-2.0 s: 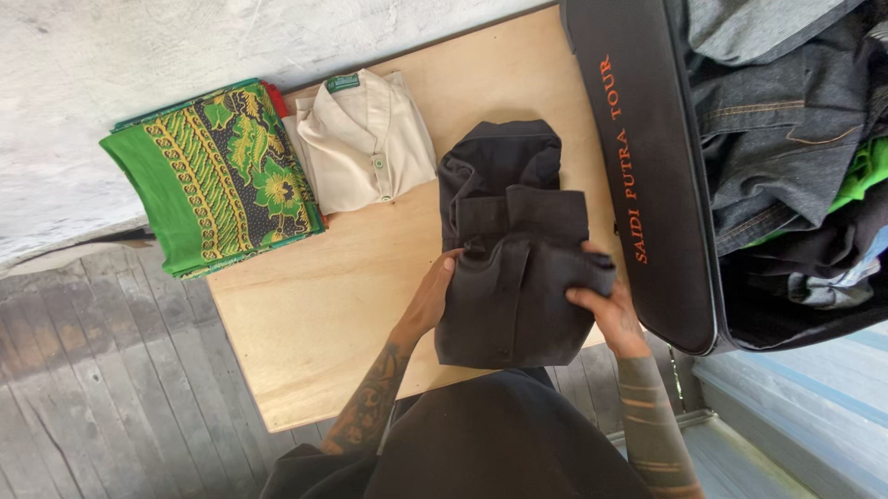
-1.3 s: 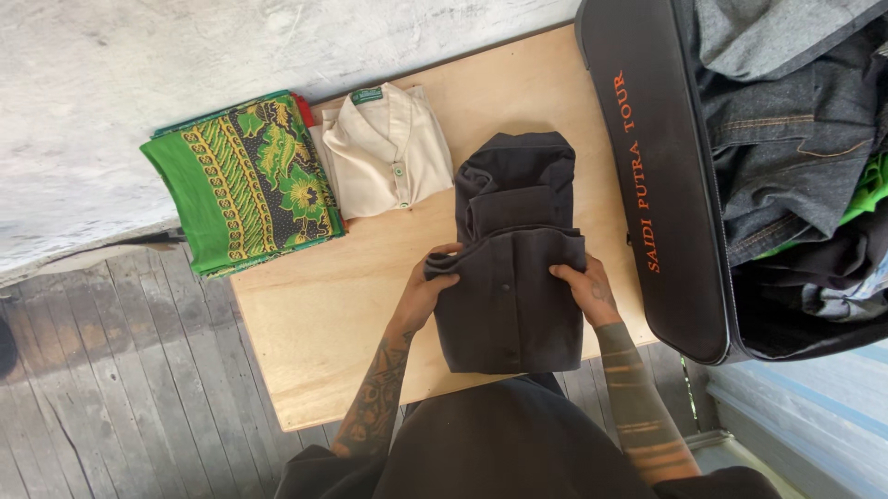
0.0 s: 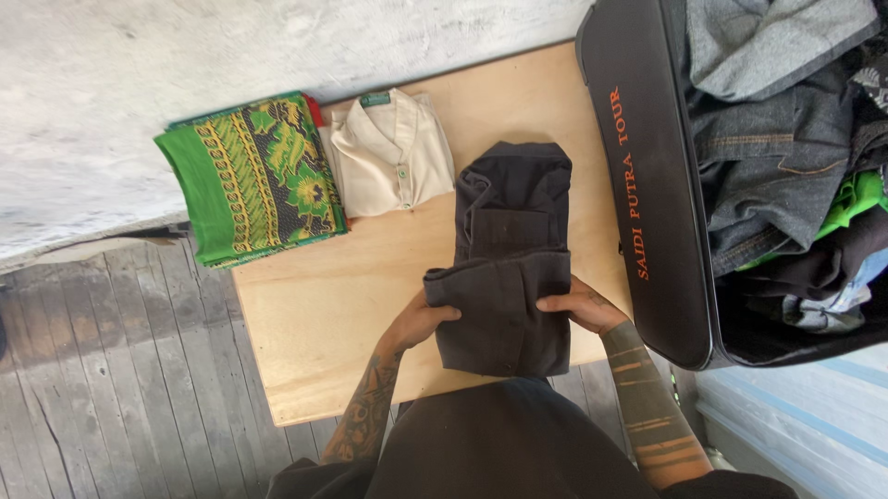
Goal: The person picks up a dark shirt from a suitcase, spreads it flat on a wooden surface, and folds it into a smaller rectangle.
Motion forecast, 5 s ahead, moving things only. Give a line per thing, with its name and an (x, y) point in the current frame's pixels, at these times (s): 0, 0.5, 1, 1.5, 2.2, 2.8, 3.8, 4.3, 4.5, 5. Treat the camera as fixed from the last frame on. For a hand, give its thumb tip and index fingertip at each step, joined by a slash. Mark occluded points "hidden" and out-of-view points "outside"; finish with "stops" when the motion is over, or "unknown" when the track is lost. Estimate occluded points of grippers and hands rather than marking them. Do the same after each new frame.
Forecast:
dark button-up shirt: (505, 263) (513, 248) (512, 233) (508, 234) (507, 243) (499, 237) (524, 179) (522, 175) (524, 171) (527, 161)
left hand: (455, 313)/(463, 289) (465, 242)/(464, 222) (453, 215)/(463, 209) (464, 196)/(442, 180) (493, 266)/(482, 223) (420, 301)/(465, 273) (484, 159)/(471, 179) (493, 138)/(468, 132) (532, 169)/(535, 128) (521, 169)/(529, 136)
right hand: (543, 303)/(536, 267) (554, 277)/(555, 254) (557, 228)/(559, 217) (556, 209)/(592, 193) (539, 247)/(554, 241) (532, 335)/(520, 284) (566, 193)/(566, 189) (567, 179)/(578, 189) (569, 182)/(579, 191) (543, 140)/(556, 121)

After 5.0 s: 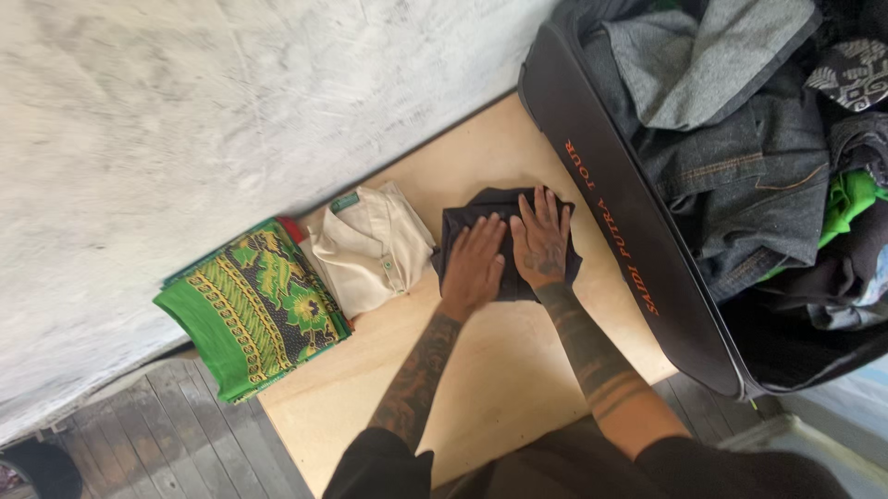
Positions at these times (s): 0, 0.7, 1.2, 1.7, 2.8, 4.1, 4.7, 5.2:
dark button-up shirt: (506, 244) (503, 219) (508, 251) (522, 308) (488, 352) (459, 325) (481, 377) (378, 290)
left hand: (502, 256)/(501, 221) (490, 228)/(481, 194) (490, 248)/(481, 219) (525, 316)/(486, 283) (447, 366)/(419, 360) (418, 342)/(402, 338) (439, 391)/(420, 385) (327, 308)/(307, 306)
right hand: (515, 220)/(524, 196) (517, 213)/(530, 181) (540, 253)/(586, 237) (552, 312)/(550, 296) (509, 314)/(523, 282) (484, 299)/(502, 278) (512, 363)/(525, 335) (414, 265)/(435, 237)

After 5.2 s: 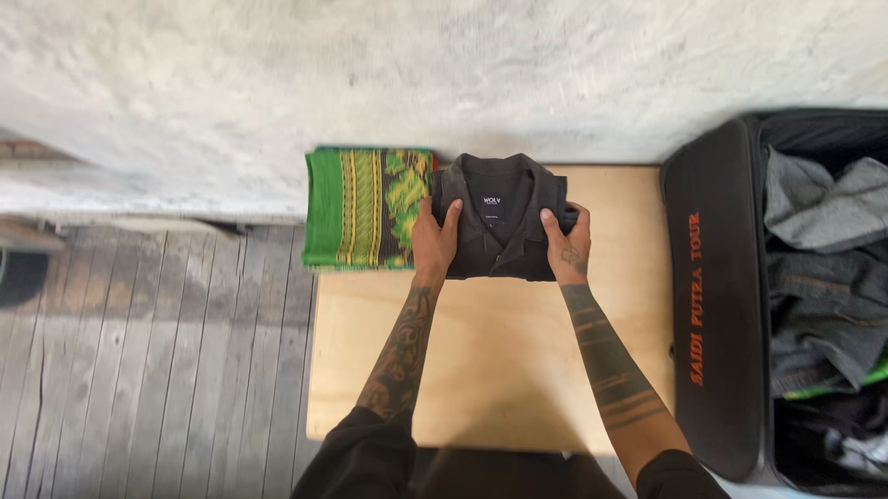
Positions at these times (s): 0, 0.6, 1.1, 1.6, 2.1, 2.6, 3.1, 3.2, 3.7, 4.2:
dark button-up shirt: (499, 219) (484, 193) (485, 197) (484, 201) (477, 209) (479, 208) (483, 208) (481, 203) (473, 196) (469, 198)
left hand: (457, 206)/(432, 200) (444, 189)/(425, 169) (483, 213)/(473, 184) (482, 215)/(472, 187) (466, 278)/(463, 233) (461, 256)/(468, 223) (459, 257)/(468, 226) (465, 243)/(464, 215) (476, 212)/(466, 181) (475, 202)/(463, 173)
right hand: (546, 214)/(564, 208) (524, 199)/(564, 174) (487, 231)/(506, 195) (488, 234)/(506, 197) (483, 272)/(499, 230) (493, 259)/(501, 223) (494, 263)/(506, 228) (499, 259)/(510, 221) (486, 209)/(515, 187) (486, 208)/(514, 188)

